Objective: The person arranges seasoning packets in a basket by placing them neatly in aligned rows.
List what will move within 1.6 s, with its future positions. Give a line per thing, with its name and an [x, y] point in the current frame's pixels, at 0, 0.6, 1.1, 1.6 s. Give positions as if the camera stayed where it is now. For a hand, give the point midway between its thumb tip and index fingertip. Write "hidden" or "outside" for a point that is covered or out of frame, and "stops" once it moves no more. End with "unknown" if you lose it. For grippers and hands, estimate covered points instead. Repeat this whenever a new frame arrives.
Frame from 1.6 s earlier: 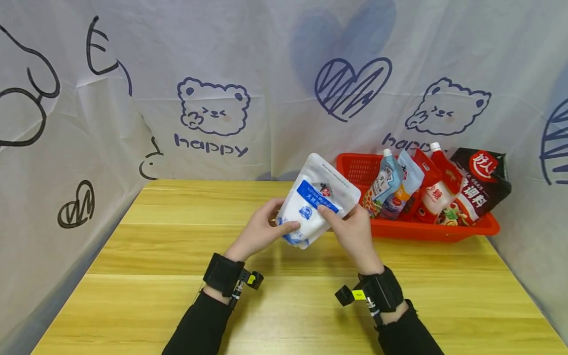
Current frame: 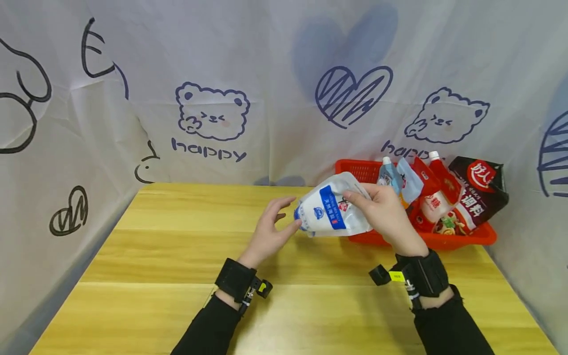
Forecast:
white salt pouch with blue label: [333, 207] [366, 168] [371, 179] [361, 191]
left hand: [297, 208] [339, 222] [349, 228] [349, 229]
right hand: [337, 191] [371, 153] [372, 163] [360, 174]

